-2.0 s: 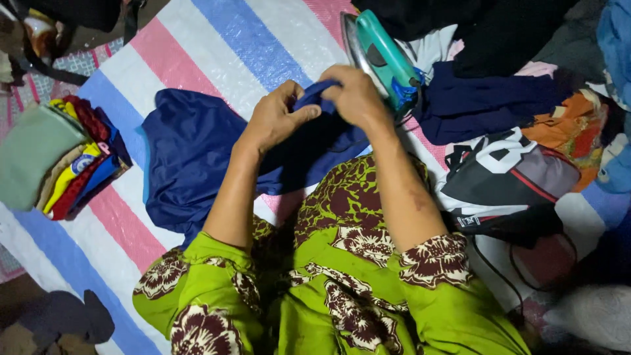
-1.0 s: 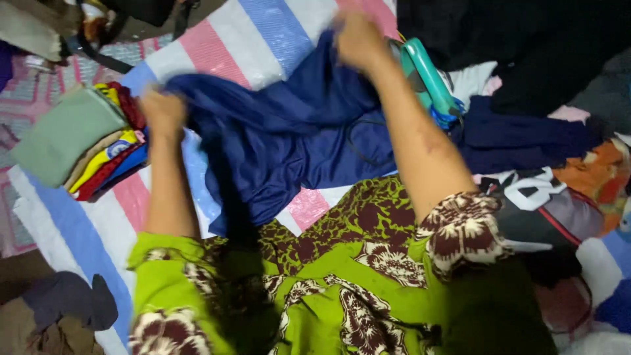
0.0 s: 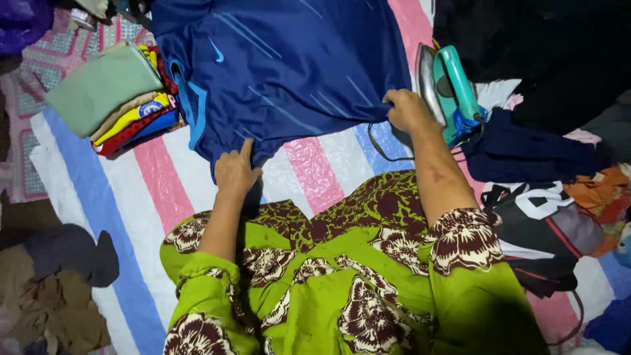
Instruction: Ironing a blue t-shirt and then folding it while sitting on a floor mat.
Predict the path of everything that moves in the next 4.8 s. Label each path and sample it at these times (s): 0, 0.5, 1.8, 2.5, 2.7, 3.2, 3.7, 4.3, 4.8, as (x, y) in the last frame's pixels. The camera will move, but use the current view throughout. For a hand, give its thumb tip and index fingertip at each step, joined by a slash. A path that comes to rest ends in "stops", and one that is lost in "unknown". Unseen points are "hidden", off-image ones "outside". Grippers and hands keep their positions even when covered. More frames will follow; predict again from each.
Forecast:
blue t-shirt with light blue collar: (284, 67) (287, 99) (283, 113) (288, 92) (285, 94) (290, 100) (270, 119) stops
teal clothes iron: (450, 94) (450, 94) (450, 94) (443, 82) (441, 90) (443, 91) (413, 49) (245, 155) (237, 160)
left hand: (254, 167)/(250, 139) (283, 190)/(277, 185) (330, 167)/(332, 153) (397, 120)/(396, 112) (410, 121)/(410, 113) (406, 118)/(406, 110) (309, 117)/(309, 108) (210, 178)/(208, 168) (220, 181)/(218, 168)
right hand: (391, 107)/(385, 98) (403, 123)/(405, 120) (351, 146)/(346, 140) (432, 88)/(442, 76) (442, 79)/(461, 56) (445, 84)/(452, 69) (403, 36)/(413, 11) (228, 154)/(235, 138) (218, 165)/(226, 150)

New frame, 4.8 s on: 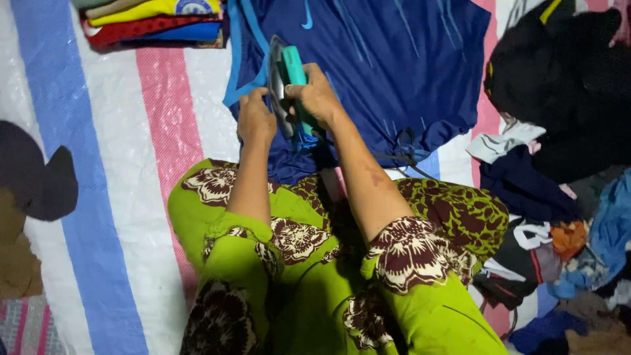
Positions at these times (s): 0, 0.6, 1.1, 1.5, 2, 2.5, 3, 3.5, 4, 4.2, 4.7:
teal clothes iron: (294, 91) (315, 88) (322, 82) (340, 82) (367, 79) (383, 80) (395, 86) (402, 92) (424, 96) (414, 89) (451, 90)
left hand: (262, 106)/(264, 89) (267, 104)/(268, 84) (283, 95)/(286, 69) (296, 91)/(299, 65) (322, 88)/(323, 65) (342, 88)/(343, 64) (362, 100)/(363, 74) (372, 106)/(371, 80) (377, 111)/(377, 86) (376, 112)/(385, 85) (398, 109)/(398, 83)
right hand: (287, 89)/(295, 74) (312, 84)/(326, 67) (319, 78)/(334, 60) (337, 79)/(354, 62) (368, 78)/(383, 62) (386, 77)/(400, 61) (400, 82)/(419, 67) (409, 87)/(427, 74) (431, 88)/(450, 81) (423, 81)/(442, 75) (464, 78)/(482, 73)

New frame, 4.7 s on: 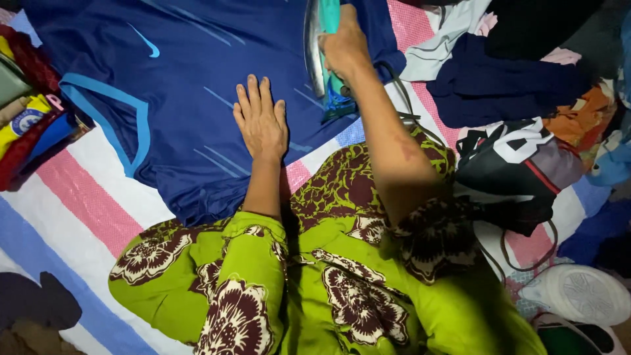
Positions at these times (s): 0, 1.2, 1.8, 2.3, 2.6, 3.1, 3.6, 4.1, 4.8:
teal clothes iron: (328, 49) (366, 30) (266, 30) (117, 77) (105, 71) (143, 31) outside outside outside
left hand: (280, 102)/(263, 79) (299, 91)/(283, 65) (176, 96)/(152, 78) (103, 108)/(72, 91) (100, 102)/(71, 86) (90, 96)/(60, 81) (70, 65)/(29, 28) outside outside
right hand: (321, 35)/(336, 18) (362, 13)/outside (258, 32)/outside (100, 71)/(103, 44) (92, 65)/(94, 36) (126, 16)/outside outside outside outside

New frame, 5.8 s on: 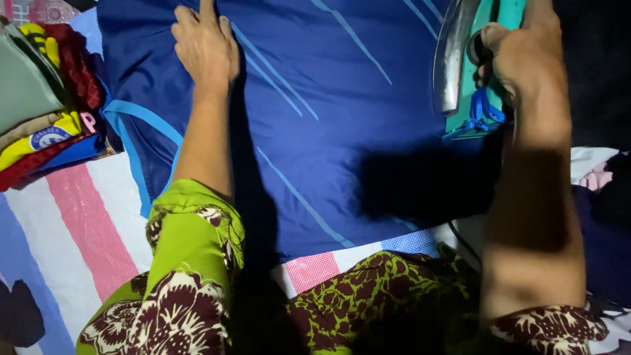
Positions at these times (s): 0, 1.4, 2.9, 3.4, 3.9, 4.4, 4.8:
teal clothes iron: (478, 61) (212, 149) (262, 98) (337, 61) (371, 60) (427, 80) (293, 141)
left hand: (226, 20)/outside (163, 162)/(141, 138) (219, 111)/(202, 84) (267, 98)/(246, 73) (333, 94)/(322, 66) (311, 122)/(303, 95) (206, 200)/(201, 184)
right hand: (489, 32)/outside (204, 146)/(210, 119) (251, 85)/(264, 61) (331, 43)/(349, 23) (366, 36)/(381, 7) (426, 57)/(436, 46) (285, 136)/(291, 109)

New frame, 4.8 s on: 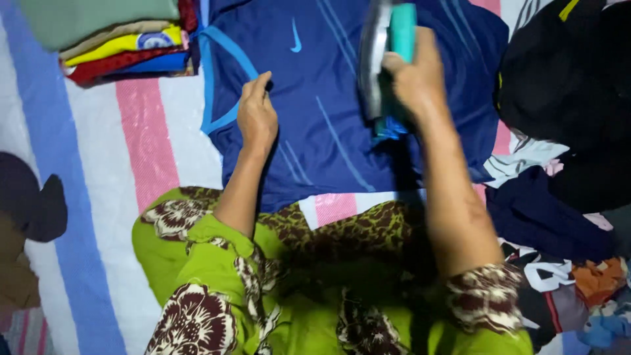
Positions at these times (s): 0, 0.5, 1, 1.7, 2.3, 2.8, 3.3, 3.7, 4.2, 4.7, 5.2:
teal clothes iron: (389, 67) (277, 109) (312, 109) (353, 110) (395, 111) (422, 115) (446, 119) (476, 130) (474, 139) (426, 106) (262, 45)
left hand: (266, 92)/(271, 73) (243, 110)/(244, 87) (250, 114)/(252, 92) (302, 116)/(288, 93) (328, 117)/(318, 92) (348, 123)/(338, 96) (372, 132)/(366, 103) (365, 134)/(357, 105) (331, 122)/(320, 95) (297, 95)/(288, 75) (225, 66)/(215, 42)
right hand: (387, 58)/(404, 35) (275, 103)/(288, 86) (311, 102)/(327, 85) (351, 102)/(368, 89) (395, 102)/(414, 89) (426, 104)/(444, 93) (453, 108)/(472, 99) (487, 115)/(499, 111) (487, 119)/(495, 118) (426, 97)/(439, 86) (259, 34)/(270, 14)

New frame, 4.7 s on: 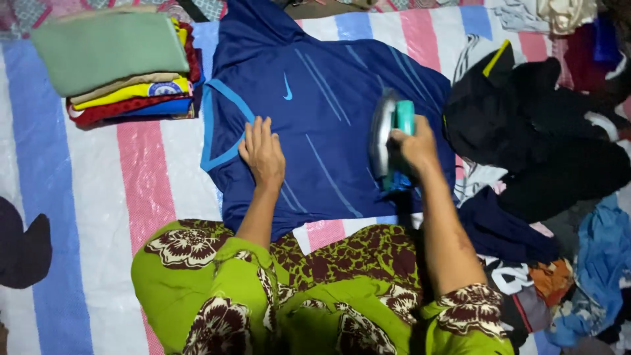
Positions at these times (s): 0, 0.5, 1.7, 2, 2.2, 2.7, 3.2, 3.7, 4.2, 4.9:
teal clothes iron: (394, 140) (241, 95) (235, 100) (253, 61) (266, 52) (323, 43) (354, 42) (393, 50) (446, 88) (463, 105)
left hand: (276, 136)/(267, 119) (207, 114)/(197, 93) (200, 120)/(194, 95) (200, 117)/(196, 92) (205, 99)/(199, 71) (261, 58)/(244, 32) (311, 60)/(309, 33) (332, 65)/(327, 40) (331, 75)/(326, 49) (302, 113)/(297, 94)
right hand: (393, 133)/(404, 122) (238, 86)/(247, 68) (231, 94)/(241, 78) (249, 49)/(262, 34) (261, 36)/(275, 23) (323, 27)/(338, 15) (356, 28)/(371, 19) (399, 34)/(416, 25) (455, 70)/(464, 67) (465, 92)/(486, 73)

